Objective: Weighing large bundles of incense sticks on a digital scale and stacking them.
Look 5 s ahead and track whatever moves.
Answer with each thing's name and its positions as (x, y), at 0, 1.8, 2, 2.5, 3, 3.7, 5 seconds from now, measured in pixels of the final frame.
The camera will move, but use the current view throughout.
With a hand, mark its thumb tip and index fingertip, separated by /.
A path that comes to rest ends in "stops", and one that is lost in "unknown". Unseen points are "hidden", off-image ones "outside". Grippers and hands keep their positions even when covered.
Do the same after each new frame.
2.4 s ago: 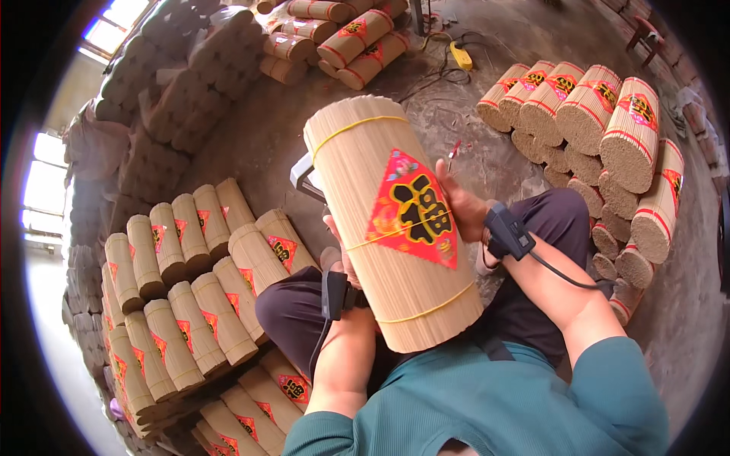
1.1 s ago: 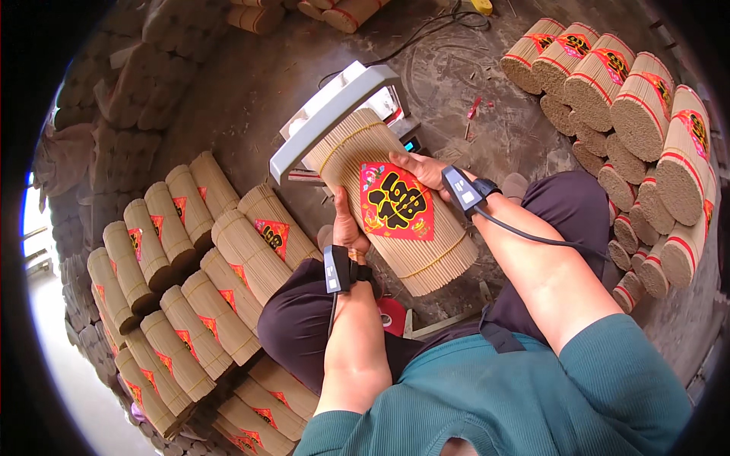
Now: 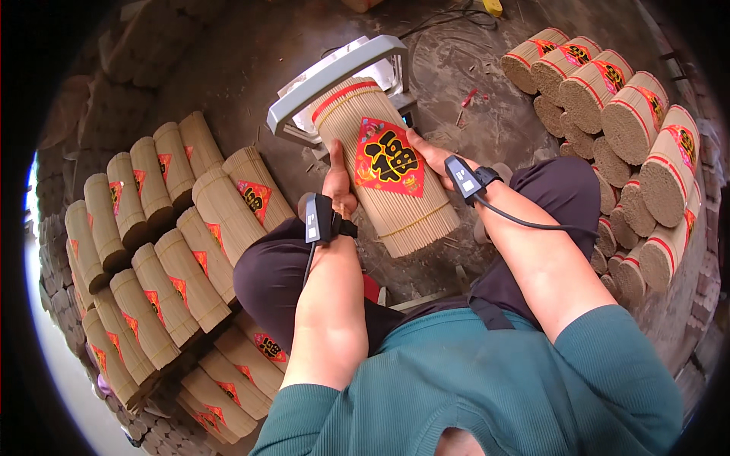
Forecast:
incense stick bundle with red diamond label: (382, 165) (375, 161) (367, 145) (344, 116) (343, 112) stops
left hand: (336, 141)/(364, 143) (378, 176)/(377, 170) (366, 161)/(355, 161) (341, 127)/(349, 127) (334, 121)/(350, 119) (336, 126)/(346, 129) (346, 143)/(345, 138)
right hand: (407, 129)/(389, 149) (394, 168)/(394, 151) (387, 151)/(391, 135) (356, 121)/(388, 106) (352, 116)/(392, 101) (360, 119)/(395, 105) (363, 128)/(375, 109)

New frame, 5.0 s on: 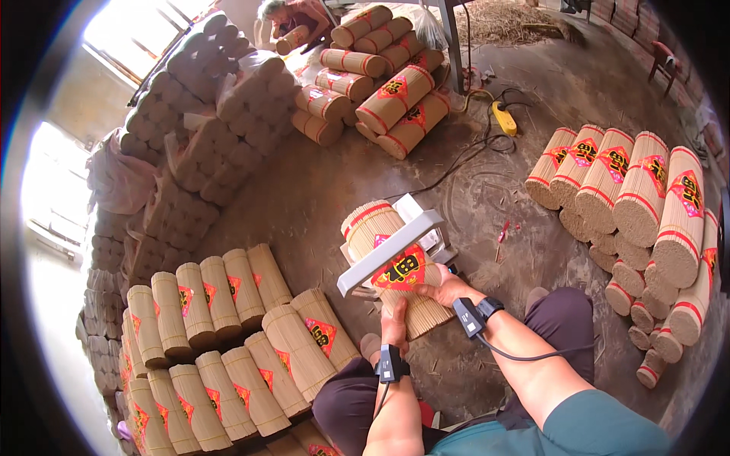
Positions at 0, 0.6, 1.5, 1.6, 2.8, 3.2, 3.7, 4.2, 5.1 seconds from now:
incense stick bundle with red diamond label: (396, 268) (405, 289) (504, 326) (507, 325) (425, 374) (449, 356) (443, 336) (428, 317) (431, 316)
left hand: (402, 298)/(400, 289) (409, 318)/(414, 313) (483, 408)/(471, 356) (483, 408)/(471, 356) (333, 379)/(377, 341) (394, 342)/(421, 325) (413, 323)/(424, 314) (395, 305)/(410, 298) (396, 304)/(412, 297)
right hand: (415, 289)/(424, 263) (423, 304)/(430, 289) (553, 280)/(508, 293) (555, 280)/(507, 291) (522, 313)/(484, 294) (490, 348)/(447, 332) (459, 325)/(450, 304) (438, 302)/(429, 291) (435, 298)/(428, 289)

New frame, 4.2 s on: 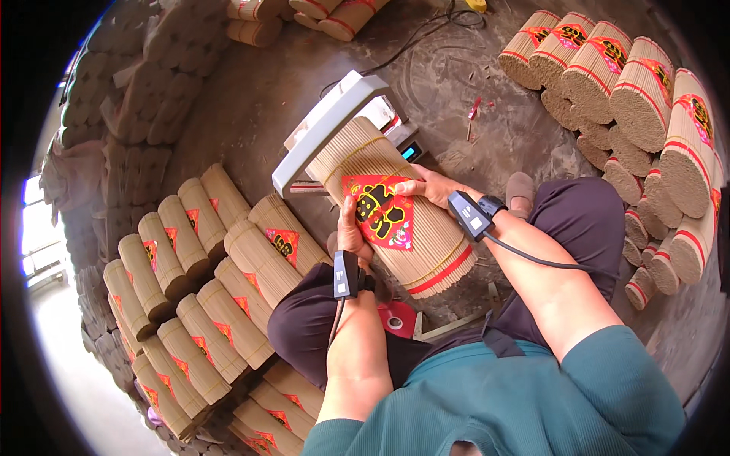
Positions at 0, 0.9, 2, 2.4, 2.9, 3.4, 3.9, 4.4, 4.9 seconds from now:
incense stick bundle with red diamond label: (388, 207) (393, 207) (399, 204) (395, 205) (406, 209) (410, 259) (386, 311) (389, 315) (415, 282)
left hand: (348, 198)/(367, 188) (351, 196)/(370, 186) (357, 199)/(371, 186) (357, 199)/(370, 188) (359, 195)/(377, 188) (345, 246)/(405, 216) (392, 278)/(466, 227) (416, 254)/(484, 233) (422, 260)/(466, 250)
right hand: (395, 189)/(387, 177) (395, 185)/(387, 176) (399, 189)/(394, 176) (400, 186)/(396, 174) (410, 188)/(398, 185) (517, 231)/(463, 206) (596, 283)/(556, 252) (541, 370)/(538, 350) (572, 301)/(514, 216)

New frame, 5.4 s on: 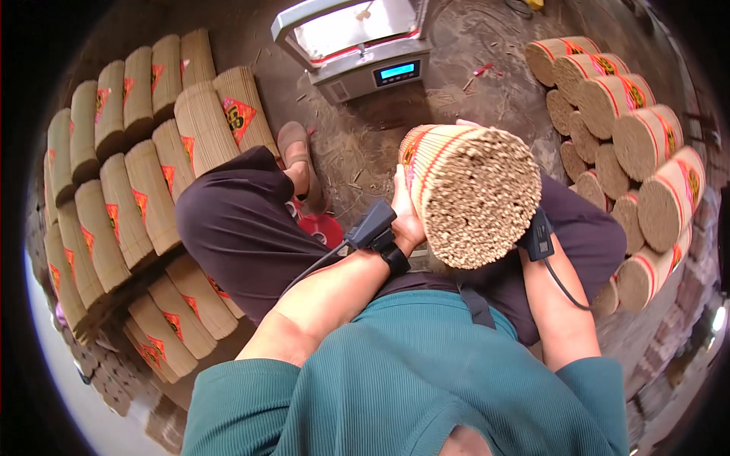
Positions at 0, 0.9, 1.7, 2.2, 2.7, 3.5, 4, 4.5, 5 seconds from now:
incense stick bundle with red diamond label: (468, 192) (457, 174) (434, 161) (424, 140) (434, 152) (422, 155) stops
left hand: (403, 161)/(440, 161) (402, 151)/(439, 154) (369, 101)/(369, 106) (480, 171)/(492, 124) (480, 179)/(489, 128) (484, 189)/(483, 130) (482, 189)/(483, 131) unknown
right hand: (487, 130)/(458, 124) (484, 123)/(458, 123) (496, 125)/(476, 130) (486, 134)/(467, 144) (436, 164)/(435, 168) (435, 167)/(434, 167) (441, 162)/(439, 161) (440, 151)/(439, 151) (438, 142)/(436, 141)

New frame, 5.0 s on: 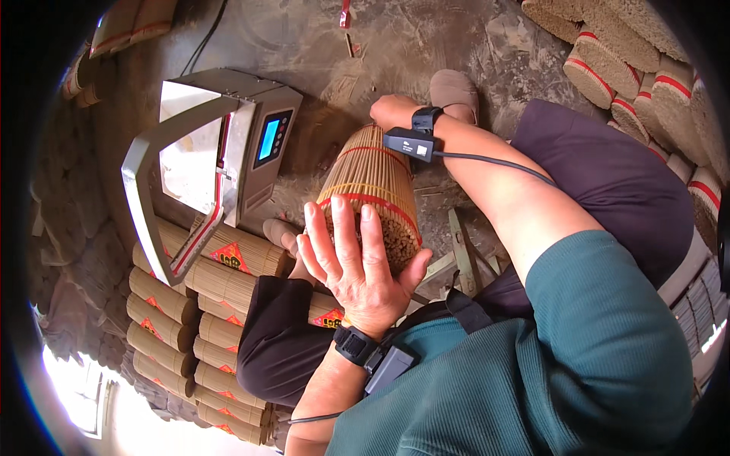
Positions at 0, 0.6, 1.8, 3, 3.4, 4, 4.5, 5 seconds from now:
incense stick bundle with red diamond label: (367, 194) (368, 195) (370, 192) (377, 175) (401, 128) (398, 180) (436, 376) (553, 354)
left hand: (428, 249)/(366, 201) (425, 245)/(363, 198) (430, 249)/(363, 199) (437, 227)/(385, 182) (316, 183)/(356, 178) (308, 245)/(362, 205) outside unknown
right hand: (384, 125)/(384, 122) (406, 166)/(410, 164) (403, 166)/(407, 168) (423, 100)/(430, 97) (366, 96)/(368, 114) (418, 248)/(393, 163) outside outside/(590, 398)

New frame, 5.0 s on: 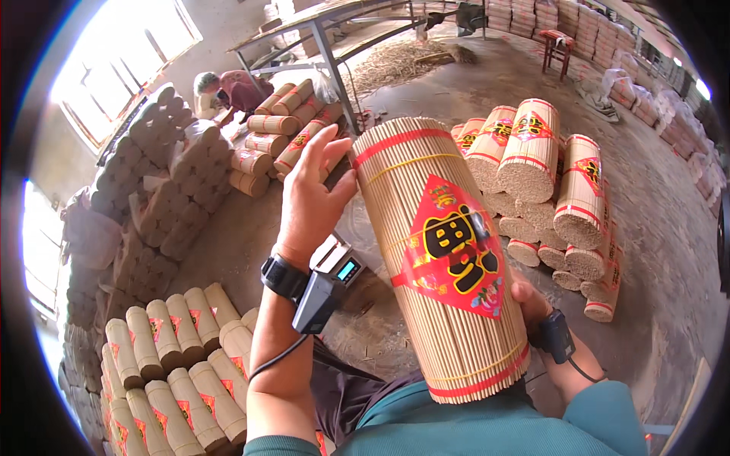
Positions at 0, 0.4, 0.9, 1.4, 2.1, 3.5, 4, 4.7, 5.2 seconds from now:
incense stick bundle with red diamond label: (443, 258) (437, 266) (424, 271) (560, 267) (601, 344) (578, 336) hidden hidden hidden
left hand: (357, 173)/(334, 127) (337, 166)/(328, 118) (323, 150)/(323, 99) (347, 179)/(331, 128) (299, 232)/(285, 197) (260, 288)/(249, 268) (226, 393)/(225, 393) (252, 364)/(245, 368) (255, 359)/(244, 364)
right hand: (522, 288)/(464, 258) (523, 299)/(463, 263) (527, 301)/(472, 251) (615, 298)/(586, 274) (620, 356)/(606, 344) (525, 339)/(518, 340) (495, 246)/(472, 238) (241, 305)/(243, 306) (271, 344)/(279, 342)

